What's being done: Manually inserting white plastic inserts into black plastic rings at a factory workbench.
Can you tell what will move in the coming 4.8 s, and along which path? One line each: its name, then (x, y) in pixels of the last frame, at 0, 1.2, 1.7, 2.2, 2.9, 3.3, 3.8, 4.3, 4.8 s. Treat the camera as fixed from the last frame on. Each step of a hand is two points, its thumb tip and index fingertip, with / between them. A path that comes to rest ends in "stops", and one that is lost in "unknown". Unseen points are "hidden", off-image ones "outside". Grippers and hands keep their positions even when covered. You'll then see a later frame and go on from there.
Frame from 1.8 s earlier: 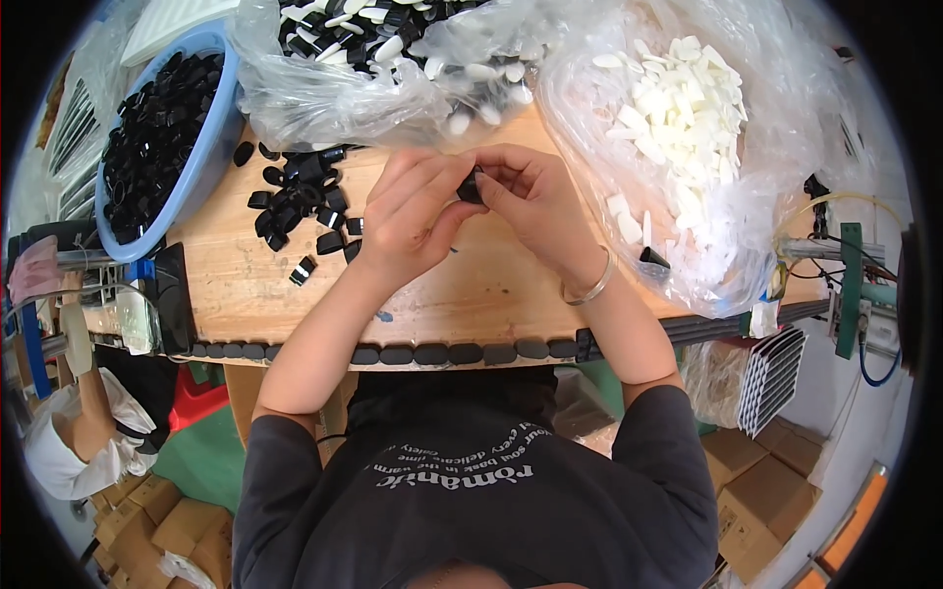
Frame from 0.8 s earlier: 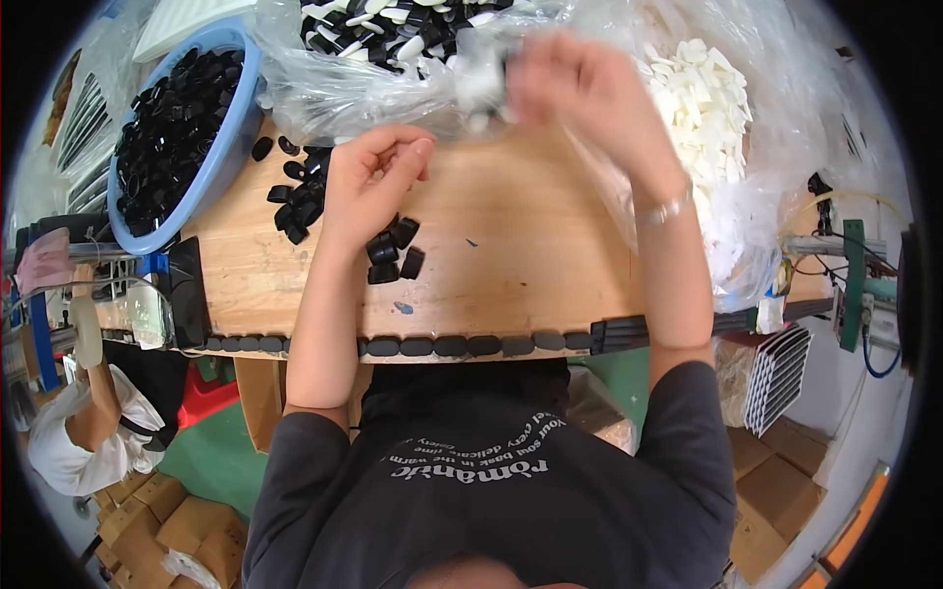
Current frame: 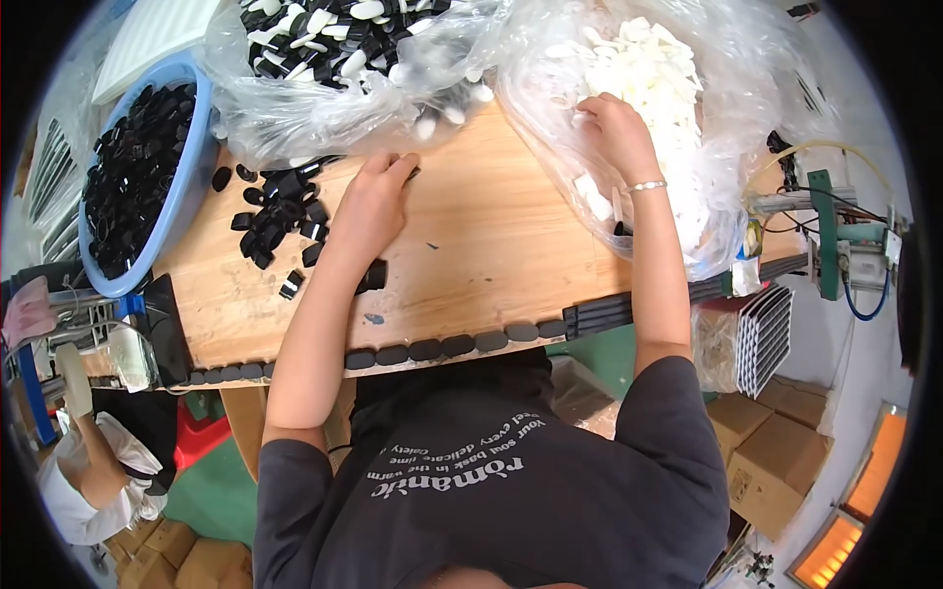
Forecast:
black plastic ring: (413, 172) (413, 175) (416, 176) (420, 173) (439, 150) (442, 151) (440, 161) (441, 166) (439, 171)
long white plastic insert: hidden (458, 163) (441, 179) (446, 173) (461, 146) (452, 150) (451, 159) (453, 165) (446, 171)
left hand: (400, 188)/(413, 160) (421, 185)/(415, 163) (426, 190)/(426, 161) (427, 185)/(423, 153) (428, 173)/(425, 170) (420, 167)/(417, 151) (427, 178)/(429, 169) (424, 178)/(426, 165) (425, 185)/(423, 173)
right hand: (589, 121)/(582, 108) (457, 170)/(453, 158) (437, 186)/(430, 175) (433, 187)/(425, 171) (441, 163)/(445, 140) (450, 162)/(485, 119) (444, 178)/(467, 148) (445, 185)/(451, 166) (447, 184)/(451, 167)

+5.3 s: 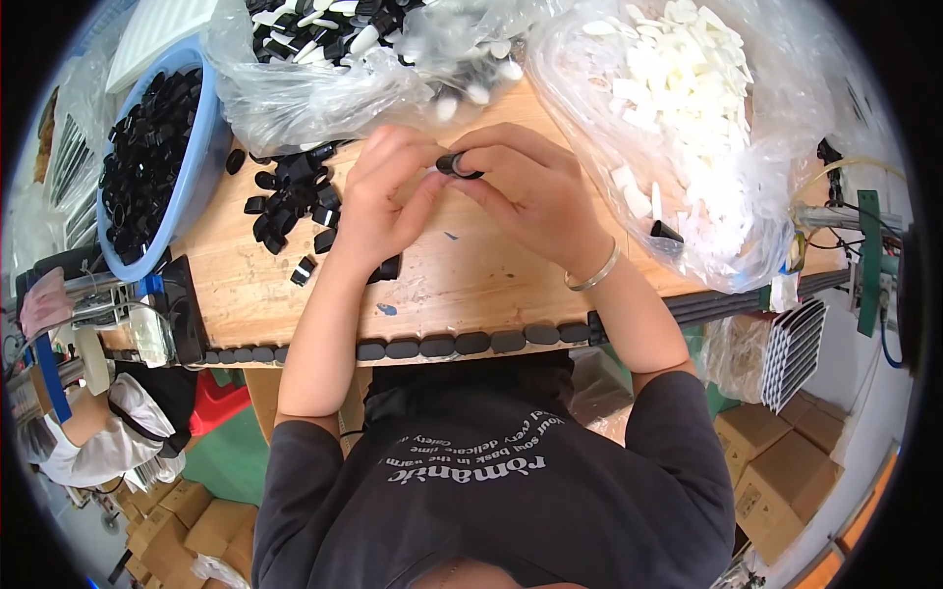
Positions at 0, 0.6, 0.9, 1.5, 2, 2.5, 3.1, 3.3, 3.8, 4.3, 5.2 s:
black plastic ring: (455, 165) (465, 154) (461, 156) (418, 143) (430, 146) (442, 153) (456, 160) (456, 165) (455, 165) (457, 161) (450, 154)
long white plastic insert: (458, 165) (465, 152) (461, 153) (418, 141) (430, 144) (444, 153) hidden hidden hidden hidden hidden
small white plastic insert: hidden hidden hidden hidden (575, 87) (459, 148) (460, 160) (457, 163) (455, 163) hidden hidden
left hand: (436, 175)/(441, 161) (459, 178)/(452, 131) (449, 174)/(451, 132) (430, 161)/(404, 118) (442, 166)/(419, 122) (444, 167)/(430, 130) (463, 182)/(453, 133) (461, 182)/(452, 133) (460, 182)/(453, 136) (458, 178)/(459, 135) (450, 173)/(439, 127)
right hand: (467, 178)/(469, 165) (461, 176)/(479, 159) (455, 180)/(477, 162) (628, 97)/(619, 88) (578, 80)/(574, 69) (483, 152)/(482, 149) (476, 168)/(466, 128) (473, 170)/(463, 134) (453, 172)/(446, 143) (455, 162)/(445, 137) (529, 115)/(530, 121)

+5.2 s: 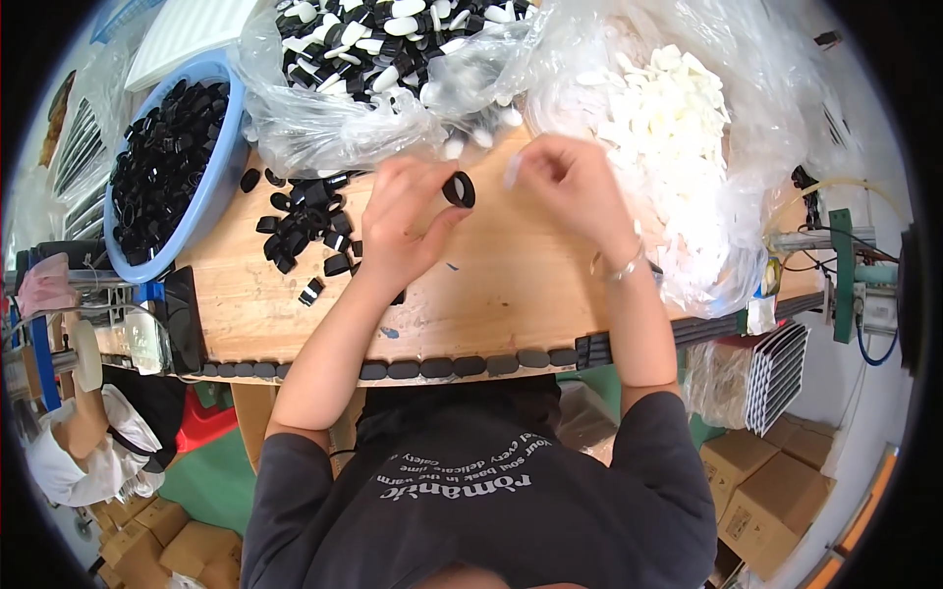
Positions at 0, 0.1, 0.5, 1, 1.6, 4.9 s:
black plastic ring: (460, 190) (466, 196) (473, 205) (464, 200) (460, 192) hidden
small white plastic insert: (511, 171) (487, 200) (481, 203) (474, 195) hidden hidden
left hand: (457, 207)/(453, 165) (462, 214)/(462, 169) (468, 222)/(471, 178) (462, 218)/(465, 173) (460, 215)/(462, 169) unknown
right hand: (529, 158)/(530, 164) (501, 186)/(505, 193) (490, 197)/(502, 206) (472, 193)/(468, 182) (472, 194)/(460, 180) (757, 195)/(750, 97)

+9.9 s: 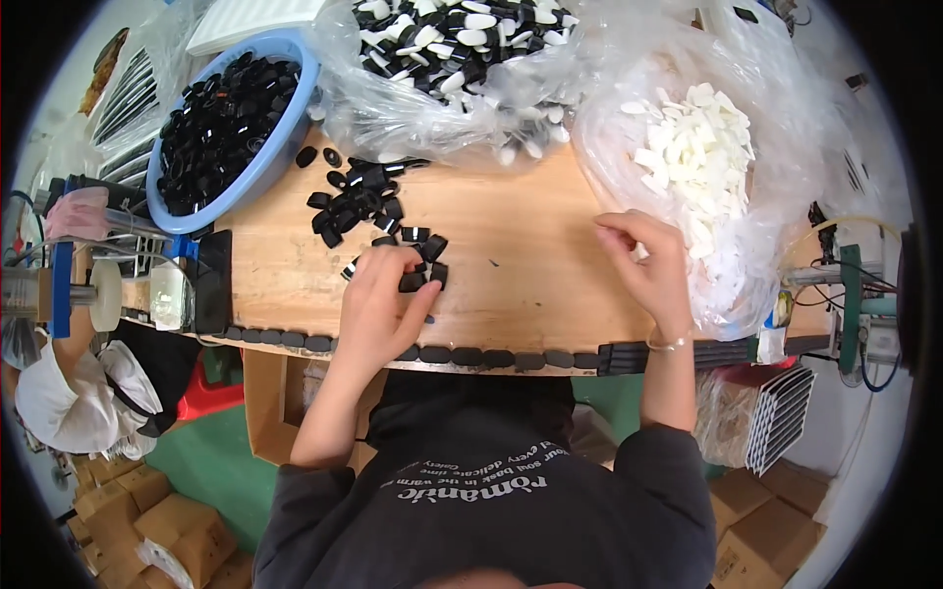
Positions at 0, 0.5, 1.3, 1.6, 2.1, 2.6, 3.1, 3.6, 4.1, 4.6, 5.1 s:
black plastic ring: (433, 247) (433, 247) (514, 197) (502, 199) (492, 194) (509, 176) (509, 178) (509, 177) (506, 180) (506, 193) (510, 191)
long white plastic insert: hidden hidden hidden (551, 156) (511, 202) (531, 177) (529, 180) (523, 180) (519, 180) (512, 195) (516, 193)
left hand: (429, 281)/(413, 265) (426, 255)/(427, 248) (508, 220)/(517, 197) (499, 213)/(498, 187) (494, 212)/(497, 184) (494, 198)/(491, 182) (493, 193)/(490, 189) (494, 195)/(492, 192) (492, 199)/(487, 199) (487, 199)/(491, 200) (496, 205)/(500, 197)
right hand: (608, 231)/(606, 221) (649, 156)/(648, 154) (642, 163)/(642, 148) (579, 155)/(572, 146) (516, 208)/(507, 192) (523, 185)/(506, 166) (509, 195)/(506, 171) (509, 194)/(539, 154) (511, 197)/(535, 162) (504, 211)/(532, 165) (509, 212)/(541, 174)

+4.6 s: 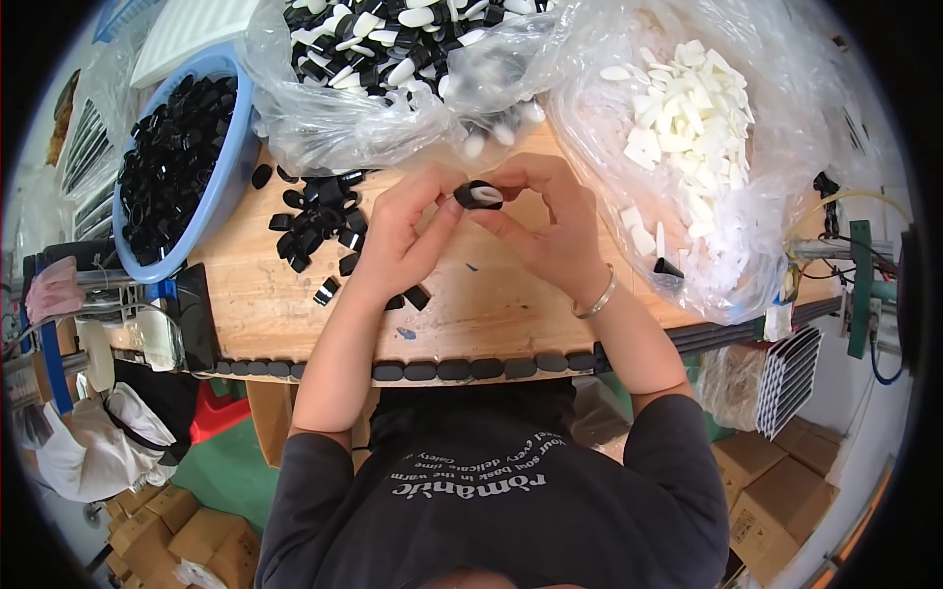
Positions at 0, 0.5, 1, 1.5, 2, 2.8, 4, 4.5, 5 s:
left hand: (457, 201)/(462, 201) (468, 208)/(471, 198) (454, 218)/(464, 204) (461, 210)/(467, 192) (469, 210)/(476, 173) (468, 203)/(467, 168) (476, 210)/(470, 170) (464, 209)/(459, 167) (466, 207)/(463, 166)
right hand: (478, 213)/(504, 158) (482, 217)/(516, 170) (485, 228)/(489, 211) (485, 218)/(494, 202) (486, 216)/(491, 204) (487, 209)/(490, 192) (490, 211)/(499, 193) (482, 226)/(494, 207) (481, 223)/(487, 204)

